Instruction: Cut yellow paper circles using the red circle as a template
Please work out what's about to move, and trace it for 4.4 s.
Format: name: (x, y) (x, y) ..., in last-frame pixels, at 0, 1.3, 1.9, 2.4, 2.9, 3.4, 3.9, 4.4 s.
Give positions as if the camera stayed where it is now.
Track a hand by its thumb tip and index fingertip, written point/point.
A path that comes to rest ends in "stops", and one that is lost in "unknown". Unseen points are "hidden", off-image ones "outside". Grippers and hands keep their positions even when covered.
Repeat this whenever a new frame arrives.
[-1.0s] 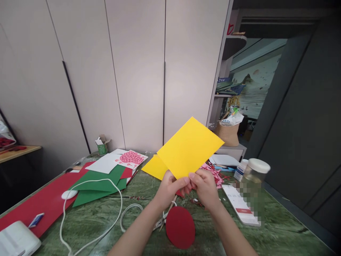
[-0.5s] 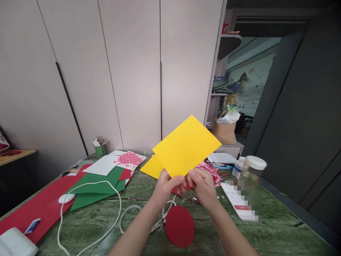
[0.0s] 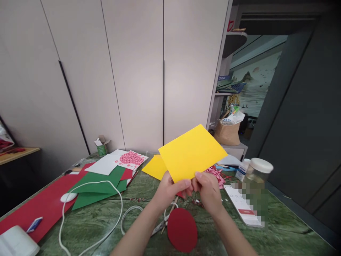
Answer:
folded yellow paper sheet: (192, 154) (197, 150) (200, 150) (196, 158) (194, 160) (186, 181) (187, 189) (164, 157)
left hand: (191, 182)/(192, 188) (187, 176)/(186, 180) (182, 174)/(183, 180) (186, 185)/(188, 183) (185, 180)/(188, 173) (175, 165)/(177, 163) (181, 170)/(185, 168) (155, 151)/(156, 149)
right hand: (195, 171)/(196, 193) (206, 168)/(206, 188) (216, 162)/(214, 183) (220, 163)/(217, 184) (224, 160)/(220, 180) (207, 158)/(213, 175) (208, 161)/(212, 175) (185, 217)/(181, 201)

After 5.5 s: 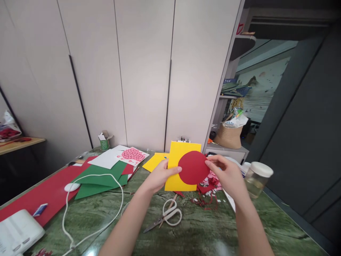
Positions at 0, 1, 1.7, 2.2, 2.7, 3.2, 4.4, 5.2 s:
red paper circle template: (193, 168) (183, 163) (183, 163) (182, 161) (182, 161) stops
left hand: (184, 169)/(187, 161) (180, 163)/(183, 154) stops
right hand: (207, 161)/(206, 161) (198, 163)/(199, 165) (199, 160)/(199, 165) (194, 164)/(192, 165) (194, 165)/(192, 167) (194, 164)/(191, 164) stops

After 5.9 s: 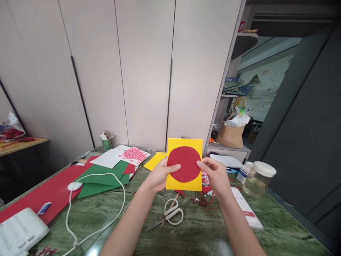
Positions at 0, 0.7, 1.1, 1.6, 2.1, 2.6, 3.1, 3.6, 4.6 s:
folded yellow paper sheet: (184, 164) (183, 164) (185, 163) (176, 161) (177, 161) (177, 160) (191, 166) stops
red paper circle template: (184, 164) (183, 164) (184, 164) (176, 161) (177, 161) (177, 160) (191, 167) stops
white-handled scissors: (166, 218) (166, 218) (166, 218) (166, 218) (166, 225) (211, 167) (222, 162) (224, 164) (225, 163)
left hand: (182, 166)/(185, 157) (182, 161)/(176, 146) (186, 169)/(188, 160) (178, 164)/(177, 152) (178, 165)/(178, 152) (178, 164)/(178, 151) (192, 172)/(193, 159) (194, 178)/(188, 149) (192, 175)/(193, 157)
right hand: (196, 162)/(197, 166) (196, 162)/(196, 166) (198, 162)/(197, 167) (187, 193)/(182, 191) (174, 225)/(168, 219) (207, 174)/(204, 168) (202, 169)/(210, 166) (204, 169)/(213, 167) (206, 167)/(212, 165)

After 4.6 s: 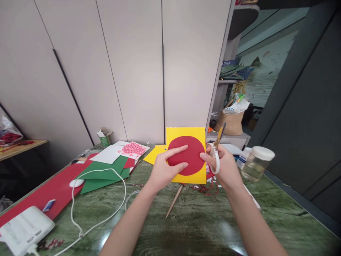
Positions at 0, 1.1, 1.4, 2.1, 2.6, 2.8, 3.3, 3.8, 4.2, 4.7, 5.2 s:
folded yellow paper sheet: (186, 155) (185, 153) (180, 150) (166, 142) (166, 142) (166, 143) (166, 143) (167, 143) (166, 143) (167, 144) (170, 146)
red paper circle template: (186, 156) (185, 154) (180, 151) (167, 143) (167, 143) (166, 143) (167, 144) (167, 144) (166, 144) (167, 145) (170, 146)
white-handled scissors: (216, 147) (222, 146) (219, 145) (202, 163) (200, 161) (200, 161) (199, 160) stops
left hand: (187, 164)/(187, 146) (186, 162)/(187, 147) (182, 157)/(180, 142) (170, 150)/(162, 132) stops
right hand: (201, 154)/(207, 152) (203, 153)/(211, 151) (202, 153)/(207, 151) (197, 171)/(206, 178) (195, 168)/(205, 177) (195, 167)/(207, 176) (194, 167)/(205, 175) (193, 165)/(206, 174) (193, 165)/(207, 174) (193, 165)/(203, 174) (192, 164)/(203, 174)

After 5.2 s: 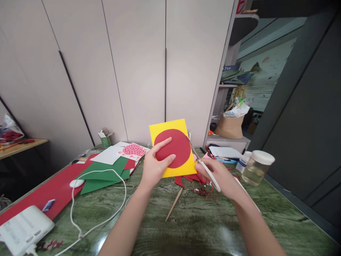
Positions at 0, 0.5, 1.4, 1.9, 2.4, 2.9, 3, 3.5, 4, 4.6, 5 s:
folded yellow paper sheet: (173, 148) (172, 148) (171, 147) (174, 150) (174, 151) (172, 151) (172, 151) (170, 152) (170, 152) (173, 156) (172, 156)
red paper circle template: (173, 149) (172, 148) (171, 148) (174, 150) (174, 151) (172, 151) (172, 151) (170, 152) (170, 152) (173, 156) (172, 156)
left hand: (175, 154)/(170, 138) (175, 154)/(169, 138) (174, 154)/(169, 138) (176, 156)/(172, 140) (176, 157)/(173, 141) (174, 157)/(172, 142) (174, 158)/(172, 142) (171, 158)/(171, 142) (171, 158)/(172, 143) (172, 163)/(175, 147) (171, 163)/(175, 147)

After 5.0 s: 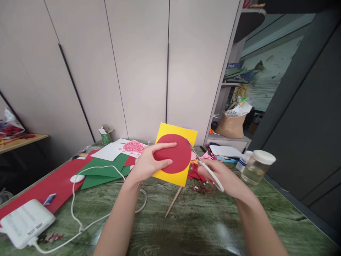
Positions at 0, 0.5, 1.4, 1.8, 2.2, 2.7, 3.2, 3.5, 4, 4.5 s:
folded yellow paper sheet: (173, 154) (172, 154) (171, 157) (173, 161) (172, 162) (170, 164) (170, 164) (171, 168) stops
red paper circle template: (173, 154) (172, 154) (171, 157) (173, 161) (172, 161) (170, 164) (170, 164) (172, 167) (171, 168) (170, 169)
white-handled scissors: (201, 162) (202, 163) (204, 166) (203, 167) (204, 168) (204, 169) (204, 171) stops
left hand: (172, 160)/(176, 145) (170, 161)/(175, 146) (168, 165)/(175, 149) (169, 168)/(178, 154) (167, 168)/(178, 154) (166, 170)/(177, 157) (165, 170)/(175, 158) (167, 173)/(179, 161) (165, 173)/(178, 162) (165, 175)/(178, 164)
right hand: (196, 167)/(200, 176) (197, 169)/(206, 179) (200, 172)/(213, 182) (199, 172)/(208, 182) (200, 173)/(213, 183) (201, 177)/(215, 183) (200, 177)/(213, 184) (198, 178)/(210, 185) (200, 178)/(214, 185) (200, 180)/(212, 187)

